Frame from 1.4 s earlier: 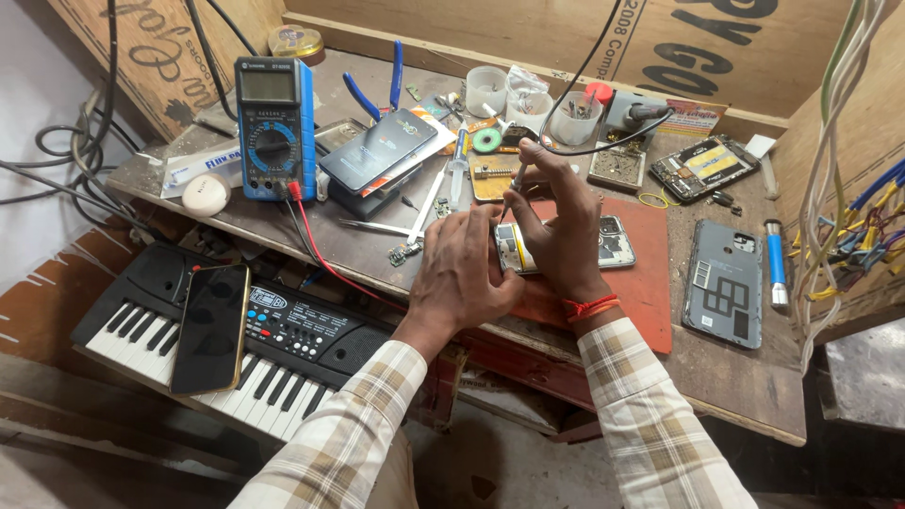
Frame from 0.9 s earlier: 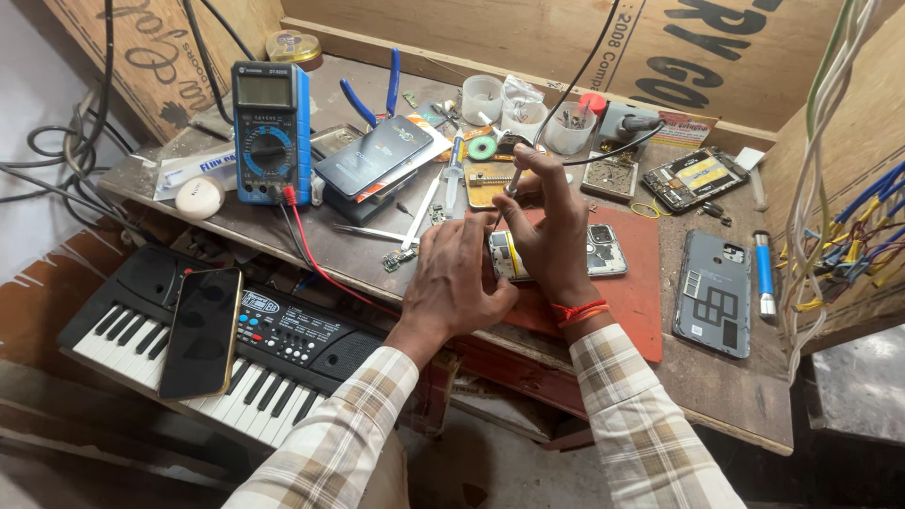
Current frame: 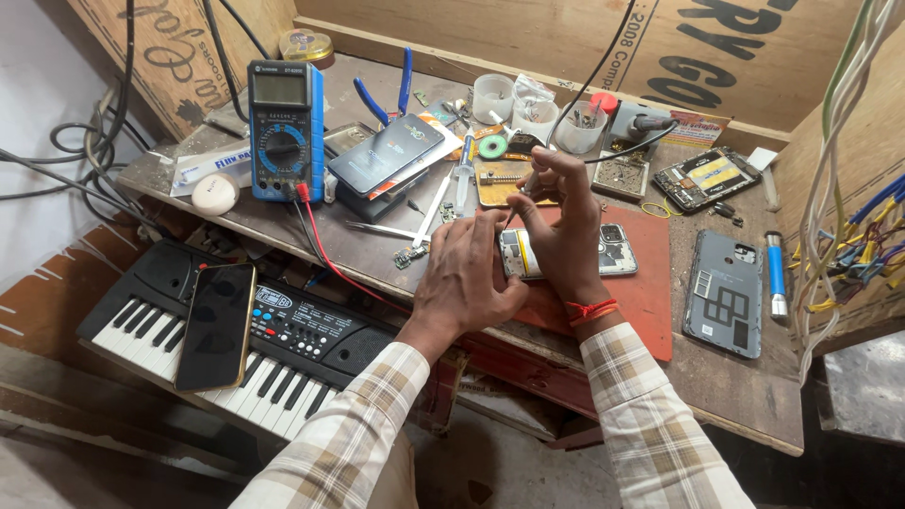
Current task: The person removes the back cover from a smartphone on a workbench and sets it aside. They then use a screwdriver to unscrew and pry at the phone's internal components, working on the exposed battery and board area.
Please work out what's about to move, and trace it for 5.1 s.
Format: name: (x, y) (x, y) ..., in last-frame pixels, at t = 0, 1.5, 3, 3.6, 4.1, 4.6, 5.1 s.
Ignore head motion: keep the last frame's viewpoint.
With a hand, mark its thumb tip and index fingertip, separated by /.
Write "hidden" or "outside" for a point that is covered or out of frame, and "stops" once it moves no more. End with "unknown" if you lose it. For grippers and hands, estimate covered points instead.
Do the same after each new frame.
small precision screwdriver: (525, 191) (518, 194) (523, 190) (523, 191) (524, 190) (537, 188) (688, 211)
right hand: (511, 198)/(537, 152) (515, 200)/(525, 152) (519, 203)/(541, 146) (528, 201)/(538, 145) (517, 201)/(540, 142) (532, 194)/(564, 141) (683, 213)/(738, 170)

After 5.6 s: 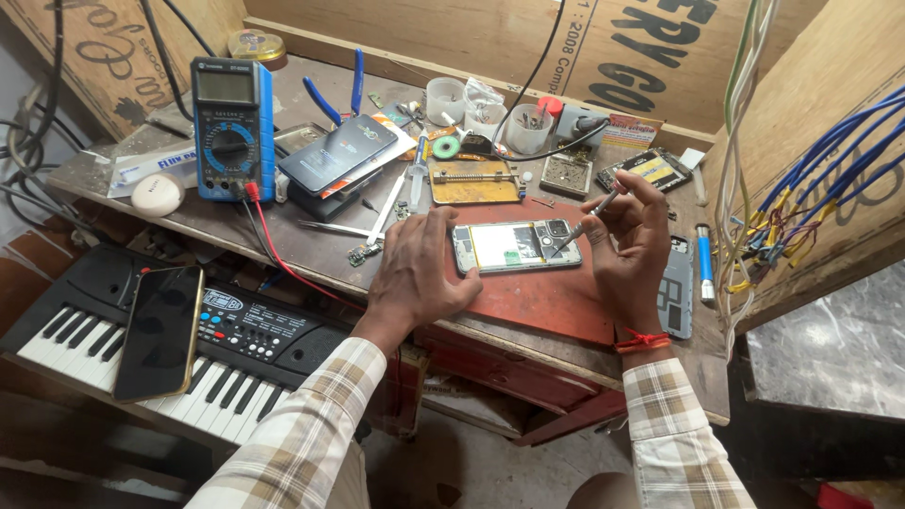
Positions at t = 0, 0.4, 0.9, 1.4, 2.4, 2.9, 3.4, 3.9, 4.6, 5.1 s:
right hand: (585, 216)/(618, 174) (581, 217)/(610, 175) (570, 224)/(593, 183) (564, 226)/(595, 179) (566, 227)/(597, 178) (575, 222)/(603, 180) (577, 222)/(602, 179) (578, 220)/(603, 180) (570, 222)/(599, 175) (572, 222)/(605, 174)

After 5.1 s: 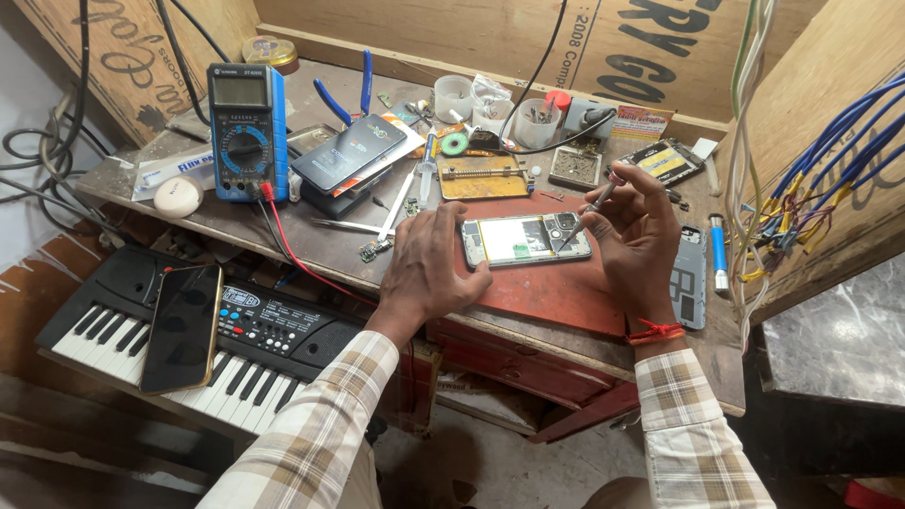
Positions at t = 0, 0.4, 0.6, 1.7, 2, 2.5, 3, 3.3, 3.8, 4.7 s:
small precision screwdriver: (590, 213) (594, 205) (609, 198) (623, 210) (616, 208) stops
right hand: (582, 215)/(615, 165) (592, 205)/(626, 161) (600, 201)/(639, 162) (623, 198)/(654, 167) (592, 206)/(631, 169) (602, 205)/(630, 167) (611, 207)/(627, 165) (601, 204)/(635, 167) (603, 202)/(635, 171) (609, 203)/(632, 168)

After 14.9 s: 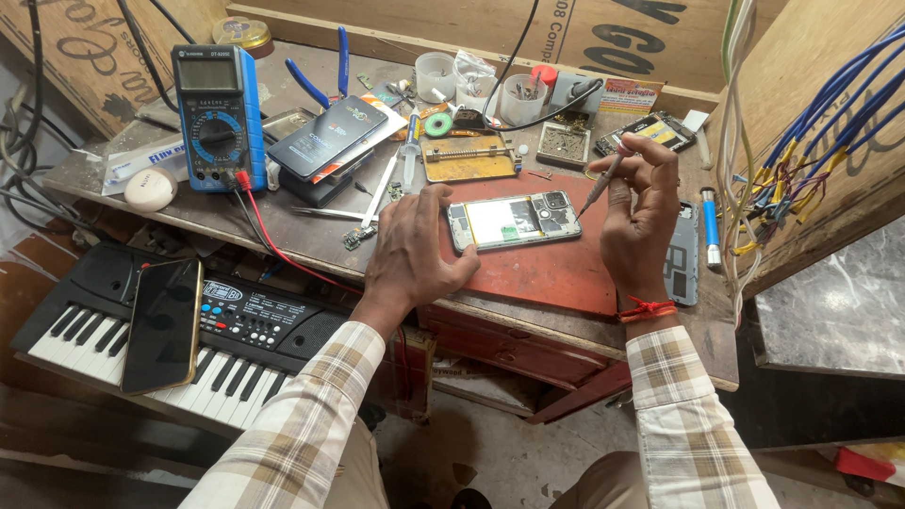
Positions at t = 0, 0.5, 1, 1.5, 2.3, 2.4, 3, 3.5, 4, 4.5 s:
small precision screwdriver: (602, 181) (603, 180) (603, 182) (603, 181) (608, 180) (608, 180) (613, 177) (585, 196) (590, 209) (598, 199)
right hand: (614, 171)/(627, 141) (611, 170)/(628, 144) (603, 173)/(628, 141) (600, 175)/(627, 138) (603, 173)/(639, 134) (604, 173)/(640, 133) (606, 172)/(651, 133) (586, 182)/(612, 152) (594, 185)/(618, 164) (606, 178)/(624, 151)

